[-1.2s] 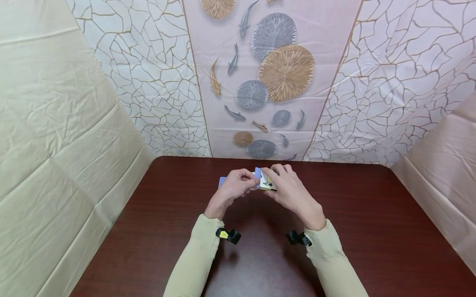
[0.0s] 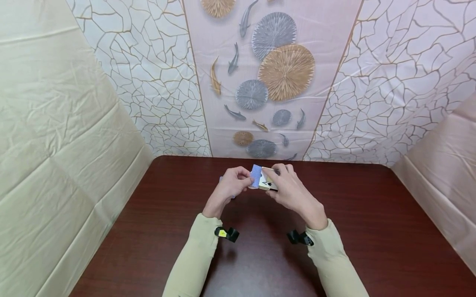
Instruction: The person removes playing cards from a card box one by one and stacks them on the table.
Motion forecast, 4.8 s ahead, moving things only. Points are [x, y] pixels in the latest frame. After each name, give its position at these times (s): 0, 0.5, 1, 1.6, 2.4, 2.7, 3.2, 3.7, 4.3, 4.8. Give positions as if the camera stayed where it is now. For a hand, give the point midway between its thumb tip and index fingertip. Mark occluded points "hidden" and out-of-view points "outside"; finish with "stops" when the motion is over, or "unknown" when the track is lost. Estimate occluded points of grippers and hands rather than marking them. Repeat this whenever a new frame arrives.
blue-backed playing card: [256, 176] [255, 175] [254, 174] [252, 172] [240, 164] [238, 166] [233, 174] [230, 177] [227, 181] [227, 183]
left hand: [258, 179] [254, 177] [252, 176] [246, 173] [233, 165] [231, 165] [227, 167] [228, 166] [229, 169] [230, 170]

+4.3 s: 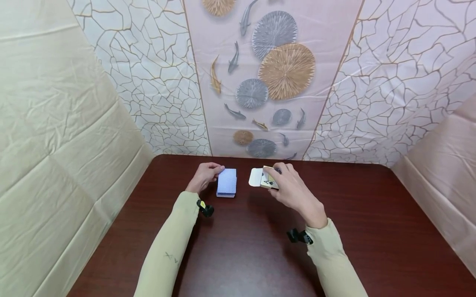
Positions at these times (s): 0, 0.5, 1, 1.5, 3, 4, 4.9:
left hand: [229, 168] [229, 170] [229, 172] [229, 173] [233, 166] [243, 169] [258, 176]

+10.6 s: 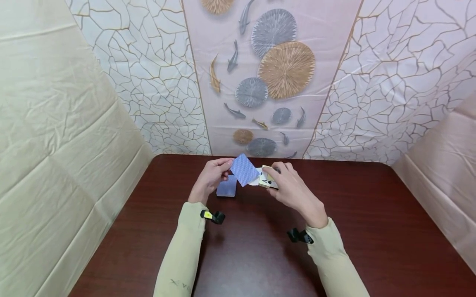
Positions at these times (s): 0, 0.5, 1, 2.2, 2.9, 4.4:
blue-backed playing card: [244, 170] [234, 171] [224, 171] [225, 181] [226, 184] [222, 185]
left hand: [238, 161] [235, 160] [232, 160] [228, 169] [229, 173] [228, 168]

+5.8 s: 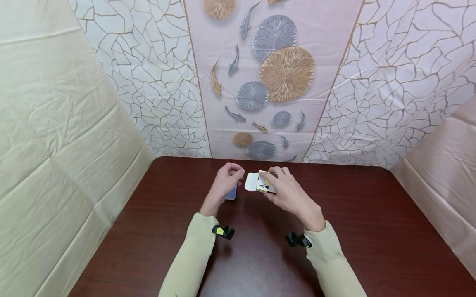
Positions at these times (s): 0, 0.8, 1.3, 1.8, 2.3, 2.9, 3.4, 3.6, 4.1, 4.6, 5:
left hand: [247, 170] [256, 177] [260, 181] [261, 180] [260, 182] [258, 184] [258, 183] [258, 181] [258, 180] [252, 177] [248, 175]

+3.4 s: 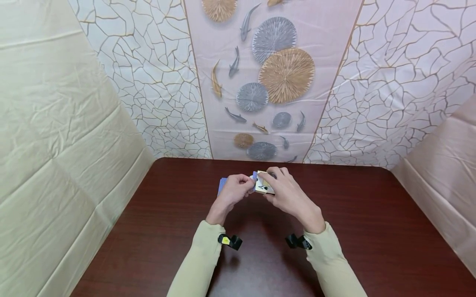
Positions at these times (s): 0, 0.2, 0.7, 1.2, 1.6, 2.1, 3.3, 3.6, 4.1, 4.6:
blue-backed playing card: [255, 177] [255, 177] [255, 176] [253, 177] [251, 176] [248, 174] [241, 176] [240, 174] [238, 171] [235, 171]
left hand: [259, 184] [259, 182] [259, 181] [253, 178] [249, 176] [244, 174] [239, 163] [239, 161] stops

